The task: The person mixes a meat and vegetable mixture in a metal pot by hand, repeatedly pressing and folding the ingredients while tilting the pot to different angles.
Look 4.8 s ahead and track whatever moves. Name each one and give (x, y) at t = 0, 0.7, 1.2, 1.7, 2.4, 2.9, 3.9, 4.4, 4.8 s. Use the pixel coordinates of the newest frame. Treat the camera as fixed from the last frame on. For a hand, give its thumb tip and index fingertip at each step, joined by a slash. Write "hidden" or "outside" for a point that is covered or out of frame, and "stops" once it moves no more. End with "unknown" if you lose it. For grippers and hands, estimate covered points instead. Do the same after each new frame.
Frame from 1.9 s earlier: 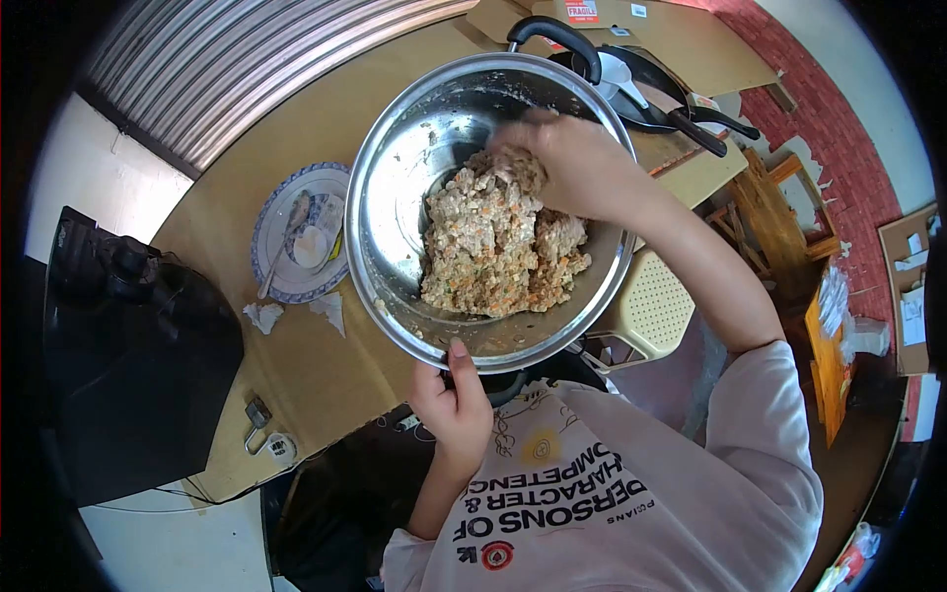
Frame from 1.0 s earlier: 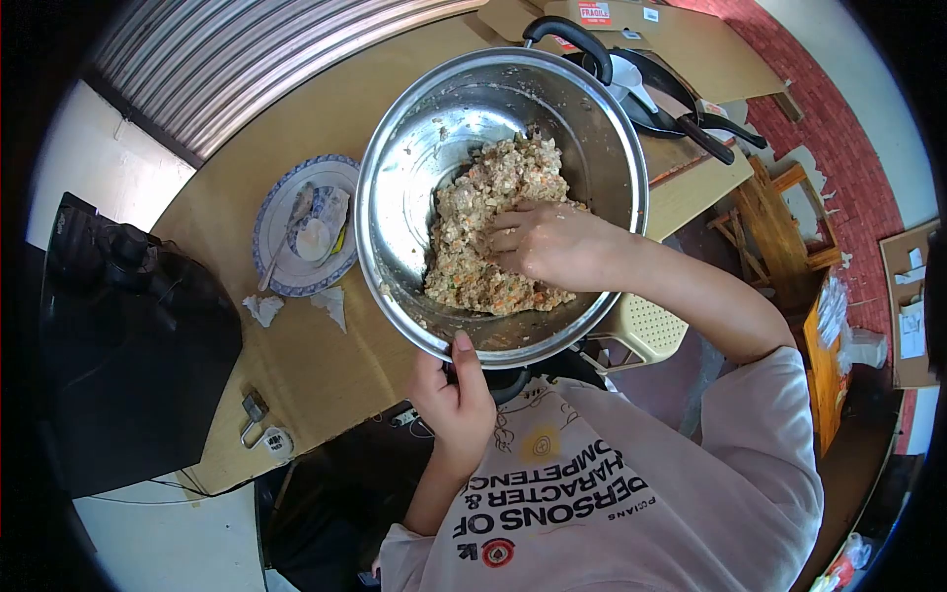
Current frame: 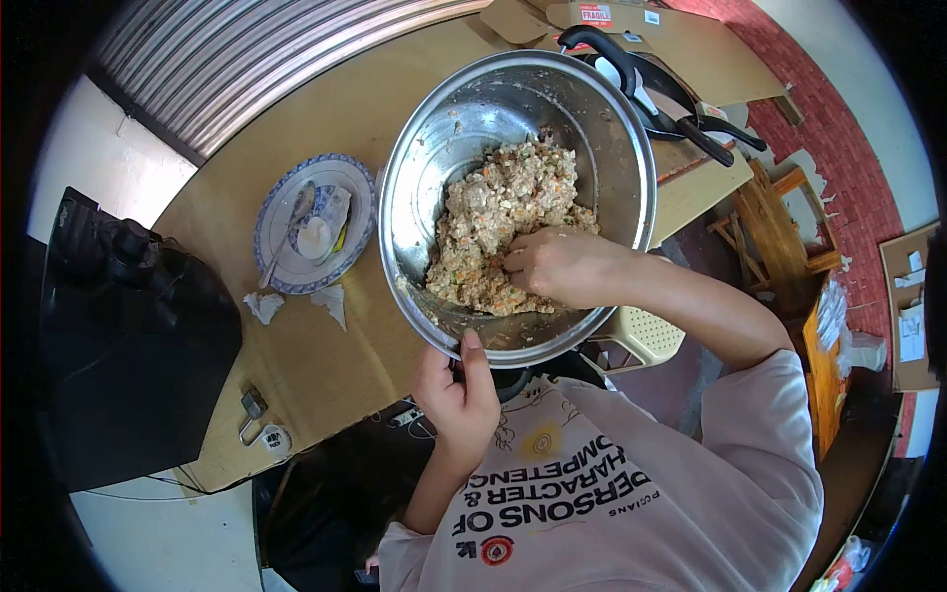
left hand: (470, 333)/(472, 329) (468, 333)/(474, 335) (472, 338)/(472, 333) (473, 338)/(473, 333) (464, 344)/(468, 335) (468, 341)/(470, 337) (459, 338)/(463, 332) (455, 339)/(459, 331) (456, 343)/(459, 343)
right hand: (545, 287)/(527, 277) (538, 280)/(520, 271) (533, 221)/(510, 164) (548, 204)/(521, 181) (528, 227)/(523, 212) (508, 232)/(501, 162) (461, 187)/(462, 156) (491, 291)/(494, 278) (454, 236)/(474, 237)

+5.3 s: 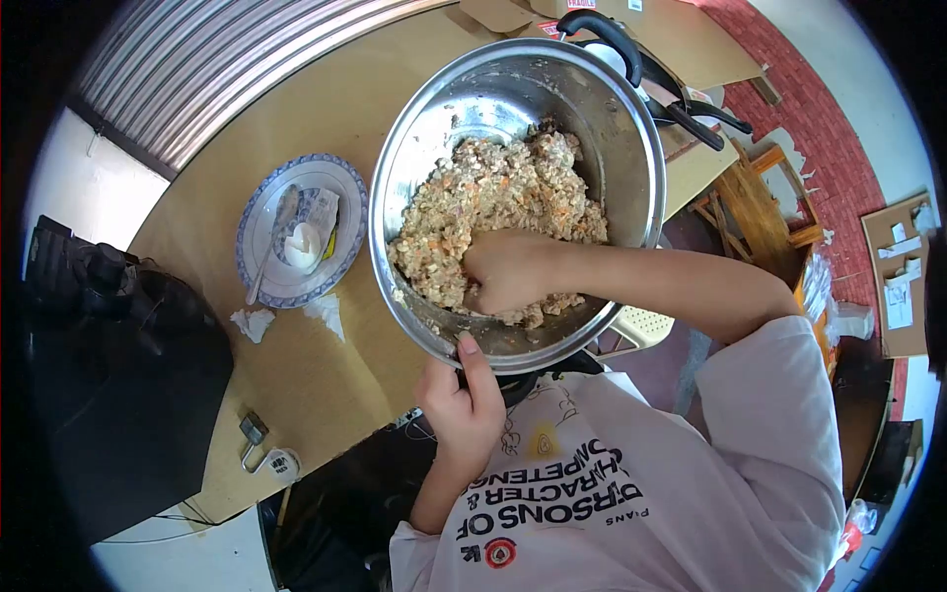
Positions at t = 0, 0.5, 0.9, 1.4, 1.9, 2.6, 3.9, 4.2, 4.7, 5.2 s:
steel pot with black handles: (516, 206) (511, 208) (490, 211) (480, 211) (470, 203) (472, 202) (464, 204) (469, 204) stops
minced meat and vegetable mixture: (497, 223) (496, 230) (494, 255) (507, 266) (494, 260) (493, 254) (495, 261) (500, 263) (495, 256) (495, 256)
left hand: (471, 340)/(475, 341) (453, 337)/(468, 345) (439, 326)/(456, 339) (384, 266)/(358, 251) (372, 253)/(347, 218) stops
right hand: (479, 297)/(501, 285) (481, 219)/(511, 219) (490, 222)/(499, 218) (470, 286)/(479, 274) (419, 298)/(434, 285) (487, 268)/(491, 261) (445, 309)/(448, 301) (453, 272)/(456, 265) (486, 304)/(490, 299) (474, 318)/(472, 309)

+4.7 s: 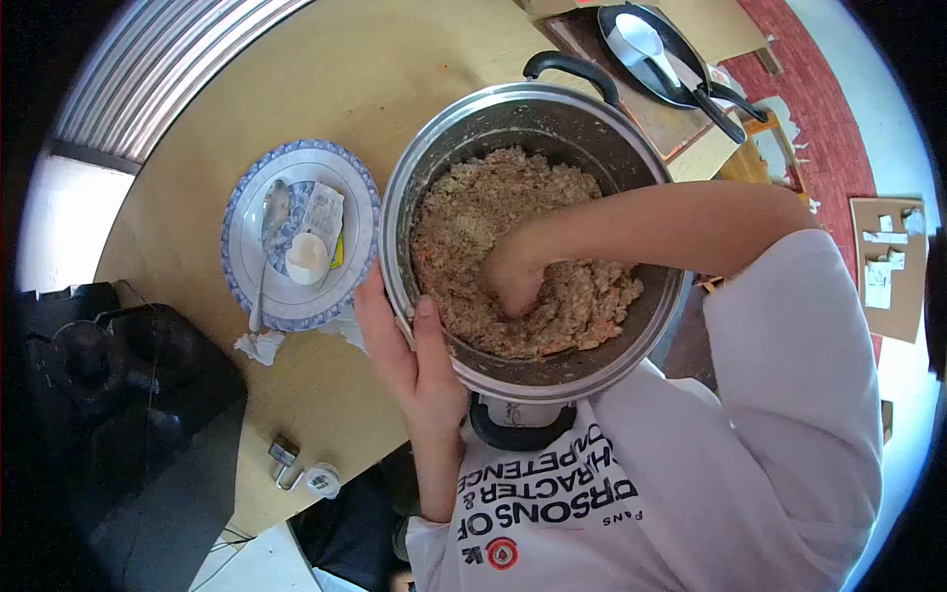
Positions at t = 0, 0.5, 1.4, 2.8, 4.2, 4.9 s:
minced meat and vegetable mixture: (522, 255) (521, 254) (520, 267) (501, 258) (507, 253) (506, 252)
right hand: (519, 310)/(516, 297) (506, 324)/(496, 306) (501, 261)/(491, 196) (511, 276)/(525, 261) (515, 300)/(517, 278) (542, 296)/(533, 278)

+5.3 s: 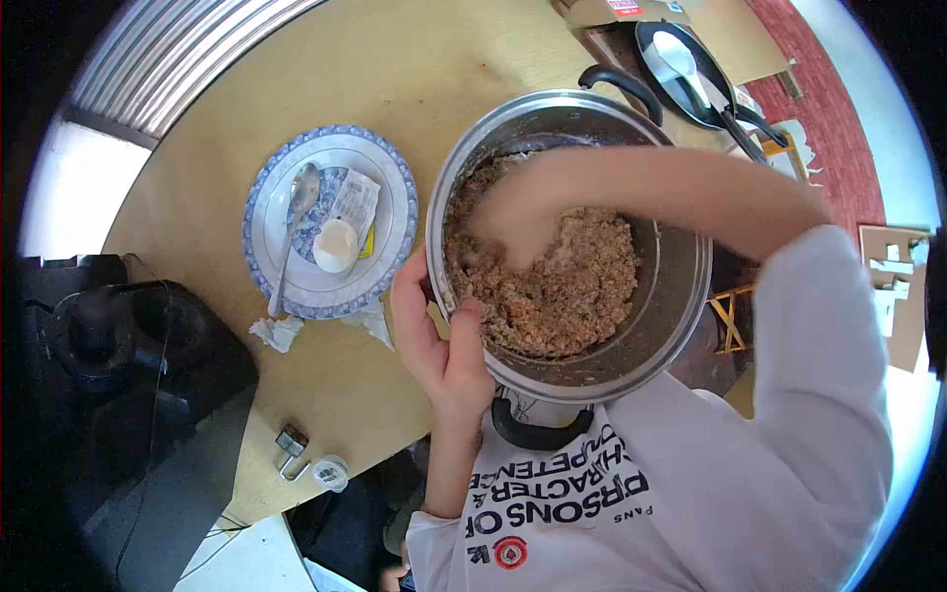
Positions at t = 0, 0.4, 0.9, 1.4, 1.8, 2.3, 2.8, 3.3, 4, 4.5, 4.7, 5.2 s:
steel pot with black handles: (568, 246) (569, 247) (565, 248) (573, 251) (572, 249) (577, 250) (575, 249) (572, 250) (580, 255) (585, 258) stops
minced meat and vegetable mixture: (542, 260) (541, 256) (536, 253) (543, 255) (543, 256) (543, 257) (540, 255) (544, 258) (545, 260) (544, 264) (556, 264) (568, 276)
left hand: (469, 301)/(433, 248) (466, 304)/(434, 249) (468, 299)/(436, 244) (462, 297)/(432, 246) (447, 279)/(431, 246) (455, 281)/(435, 244) (462, 280)/(430, 239) (471, 284)/(431, 235) (474, 293)/(429, 234) (487, 343)/(435, 249) stops
right hand: (521, 264)/(519, 245) (505, 300)/(509, 278) (563, 347)/(552, 321) (537, 329)/(535, 307) (524, 334)/(502, 315) (530, 297)/(524, 279) (576, 301)/(573, 281) (515, 312)/(521, 302) (551, 281)/(551, 262) (485, 206)/(492, 183) (467, 289)/(480, 270) (581, 211)/(566, 207)

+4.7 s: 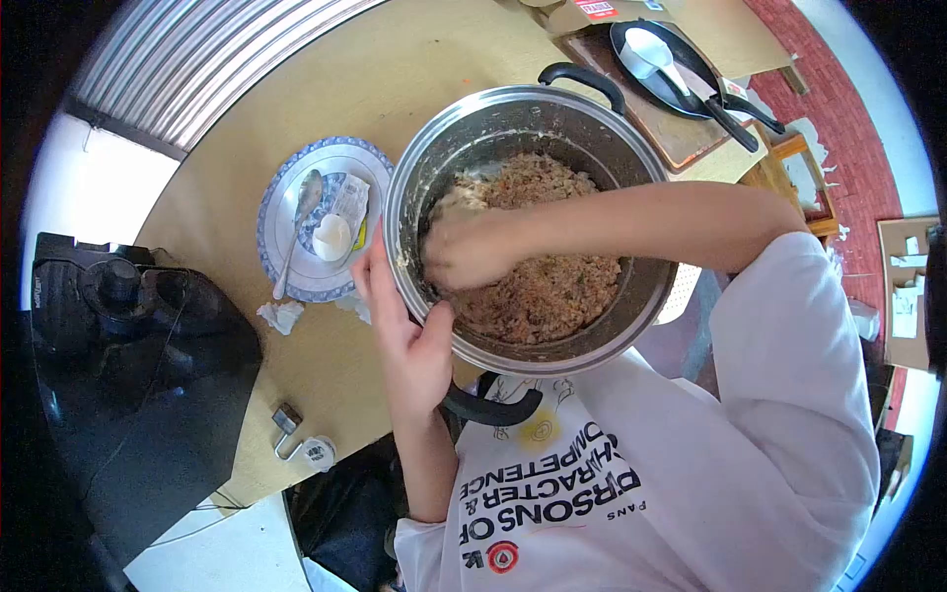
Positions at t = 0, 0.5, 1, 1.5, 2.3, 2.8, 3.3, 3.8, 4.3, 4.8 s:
steel pot with black handles: (530, 231) (532, 233) (524, 235) (522, 228) (501, 235) stops
right hand: (442, 273)/(455, 257) (539, 192)/(528, 192) (500, 332)/(511, 315) (546, 210)/(521, 202) (493, 274)/(500, 260) (520, 232)/(535, 220) (540, 289)/(554, 275) (477, 293)/(497, 284) (540, 300)/(544, 286) (510, 307)/(513, 292)

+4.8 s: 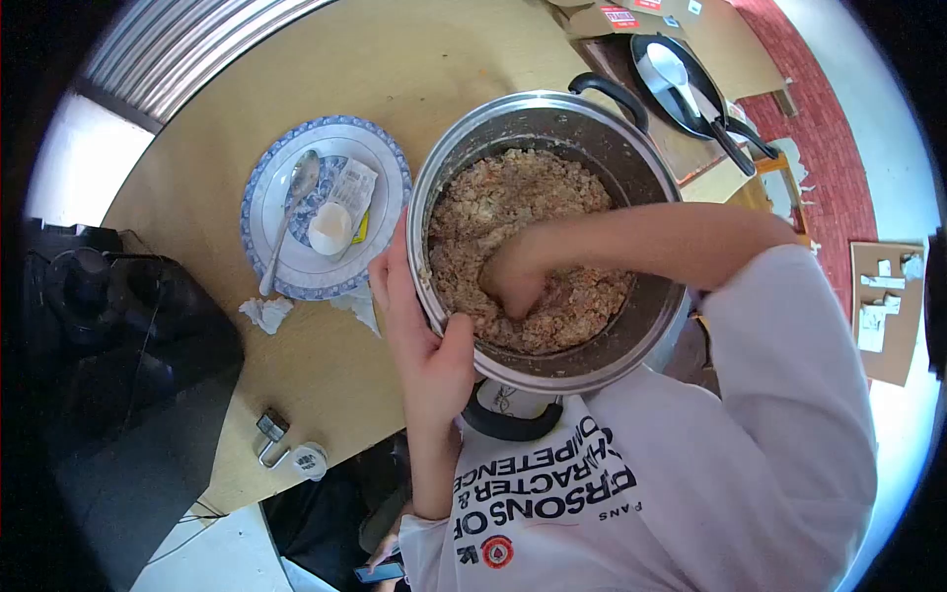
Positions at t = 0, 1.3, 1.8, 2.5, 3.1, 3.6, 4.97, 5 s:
minced meat and vegetable mixture: (528, 252) (542, 261) (560, 262) (545, 270) (518, 260) (521, 262) (518, 250) (518, 250)
left hand: (453, 319)/(410, 218) (453, 318)/(409, 216) (457, 316)/(408, 217) (455, 307)/(415, 210) (461, 309)/(417, 211) (457, 304)/(415, 208) stops
right hand: (518, 312)/(517, 295) (446, 286)/(450, 265) (590, 248)/(585, 250) (540, 211)/(547, 239) (527, 233)/(524, 223) (564, 216)/(568, 212) (505, 305)/(518, 293) (506, 307)/(520, 296)

